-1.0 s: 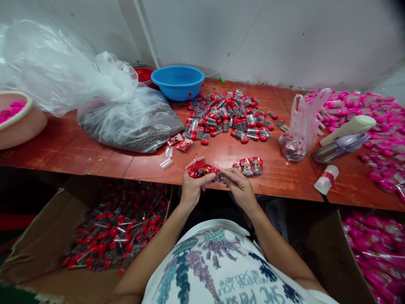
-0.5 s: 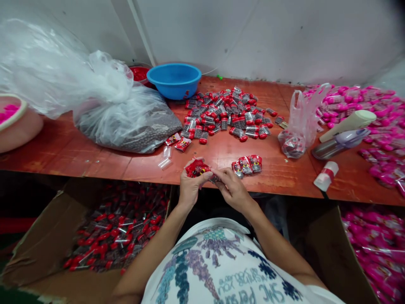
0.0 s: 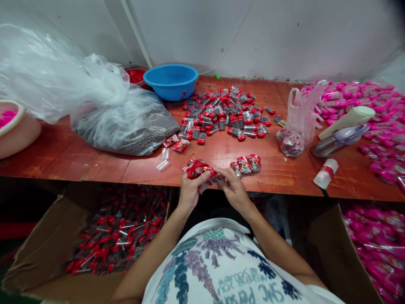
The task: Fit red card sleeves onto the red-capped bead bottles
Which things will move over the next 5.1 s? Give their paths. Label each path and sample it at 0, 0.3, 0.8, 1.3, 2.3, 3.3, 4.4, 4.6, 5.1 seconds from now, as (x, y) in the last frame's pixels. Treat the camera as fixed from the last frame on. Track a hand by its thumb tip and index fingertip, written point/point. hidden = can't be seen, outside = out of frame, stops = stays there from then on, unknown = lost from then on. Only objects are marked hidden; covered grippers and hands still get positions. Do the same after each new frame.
bunch of red card sleeves: (198, 171) (197, 171) (197, 171) (199, 171) (208, 167) (210, 171) (214, 169) stops
red-capped bead bottle: (218, 177) (215, 177) (219, 178) (219, 177) (225, 176) (229, 179) (233, 177) stops
left hand: (209, 172)/(204, 165) (209, 172)/(204, 167) (211, 174)/(203, 164) (214, 175)/(206, 161) (219, 169)/(213, 167) (227, 175)/(216, 166) (231, 176)/(221, 165) (231, 177)/(220, 162) (230, 175)/(223, 171)
right hand: (220, 181)/(213, 170) (219, 183)/(214, 170) (219, 183)/(214, 176) (223, 181)/(219, 174) (227, 182)/(226, 171) (232, 184)/(229, 175) (233, 183)/(231, 175) (233, 183)/(231, 176) (237, 179)/(233, 175)

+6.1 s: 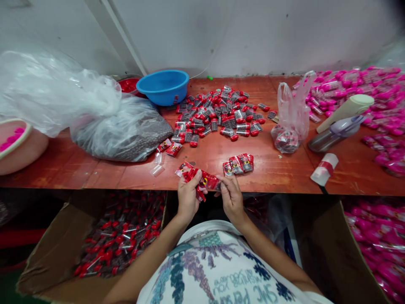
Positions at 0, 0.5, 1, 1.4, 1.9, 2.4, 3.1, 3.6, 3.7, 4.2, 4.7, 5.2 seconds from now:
red-capped bead bottle: (217, 185) (219, 181) (220, 183) (215, 184) (216, 183) (213, 185) (213, 185) (217, 182) (217, 182) (215, 178) (209, 181) (209, 184)
left hand: (202, 171)/(198, 173) (211, 182)/(204, 179) (211, 182)/(206, 179) (209, 184)/(203, 181) (210, 181)/(204, 178) (204, 175)/(199, 176) (204, 178)/(199, 178) (210, 183)/(204, 180) (210, 183)/(203, 180) (202, 180)/(196, 180) (203, 181)/(197, 169) (204, 181)/(196, 171)
right hand: (223, 187)/(217, 177) (222, 183)/(222, 174) (216, 188)/(217, 179) (213, 187)/(213, 182) (215, 187)/(215, 180) (215, 189)/(212, 178) (214, 186)/(215, 181) (215, 184)/(217, 178) (214, 185)/(216, 179) (215, 182)/(215, 174) (208, 186)/(207, 178) (205, 188)/(203, 179)

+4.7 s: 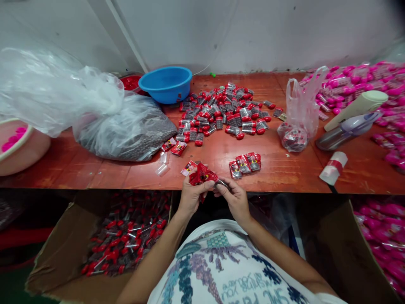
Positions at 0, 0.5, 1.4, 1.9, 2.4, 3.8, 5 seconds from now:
bunch of red card sleeves: (199, 176) (199, 179) (202, 177) (200, 176) (199, 178) (206, 185) (204, 179)
red-capped bead bottle: (220, 182) (219, 184) (223, 183) (219, 185) (221, 183) (224, 174) (224, 180)
left hand: (214, 182)/(206, 169) (214, 181)/(205, 171) (216, 180)/(211, 174) (209, 176)/(206, 178) (209, 174)/(206, 179) (209, 168)/(209, 171) (219, 177)/(211, 177)
right hand: (218, 187)/(217, 178) (215, 189)/(213, 179) (220, 188)/(221, 180) (220, 187)/(218, 182) (219, 188)/(218, 181) (224, 179)/(225, 166) (223, 186)/(223, 176)

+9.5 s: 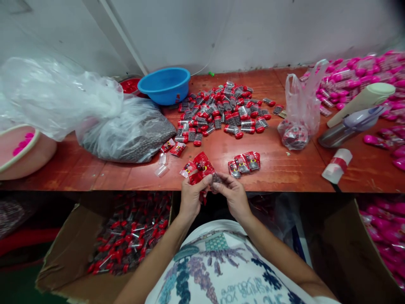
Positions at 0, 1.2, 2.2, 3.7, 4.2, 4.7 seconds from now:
red-capped bead bottle: (215, 177) (216, 180) (218, 180) (212, 181) (210, 183) (211, 184)
red card sleeve: (204, 165) (204, 167) (207, 172) (206, 169) (199, 179) (201, 178)
left hand: (212, 176)/(206, 178) (213, 178)/(208, 184) (218, 181)/(209, 178) (209, 183)/(206, 178) (210, 185)/(204, 182) (212, 185)/(207, 183)
right hand: (214, 186)/(214, 175) (214, 188)/(216, 178) (217, 187)/(218, 179) (215, 185)/(214, 181) (213, 189)/(210, 181) (212, 192)/(212, 184)

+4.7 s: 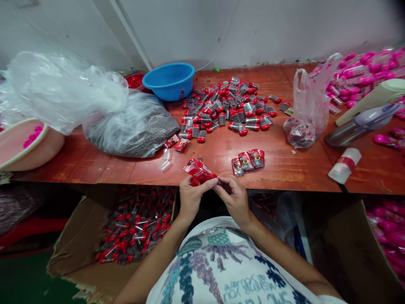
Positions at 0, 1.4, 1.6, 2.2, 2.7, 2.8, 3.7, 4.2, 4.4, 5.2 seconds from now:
bunch of red card sleeves: (197, 177) (196, 174) (198, 175) (202, 175) (202, 174) (201, 174) (208, 179) (209, 179) (202, 180) (178, 164)
red-capped bead bottle: (215, 180) (211, 178) (211, 179) (214, 175) (213, 170) (213, 169) (223, 164) (216, 164) (211, 163) (218, 159)
red card sleeve: (205, 173) (201, 172) (202, 172) (208, 170) (208, 166) (208, 166) (220, 163) (214, 164) (209, 162) (217, 158)
left hand: (216, 181)/(211, 179) (215, 175)/(205, 162) (216, 176)/(205, 163) (220, 178)/(212, 166) (218, 174)/(213, 173) (218, 174)/(213, 171) (218, 165)/(218, 167) (213, 167)/(216, 157) (207, 167)/(209, 159) (181, 155)/(178, 157)
right hand: (216, 187)/(216, 179) (217, 189)/(216, 175) (216, 189)/(219, 174) (220, 184)/(220, 173) (221, 181)/(221, 169) (220, 180)/(220, 168) (233, 171)/(233, 163) (225, 169)/(224, 162) (211, 169)/(212, 160) (203, 140)/(196, 136)

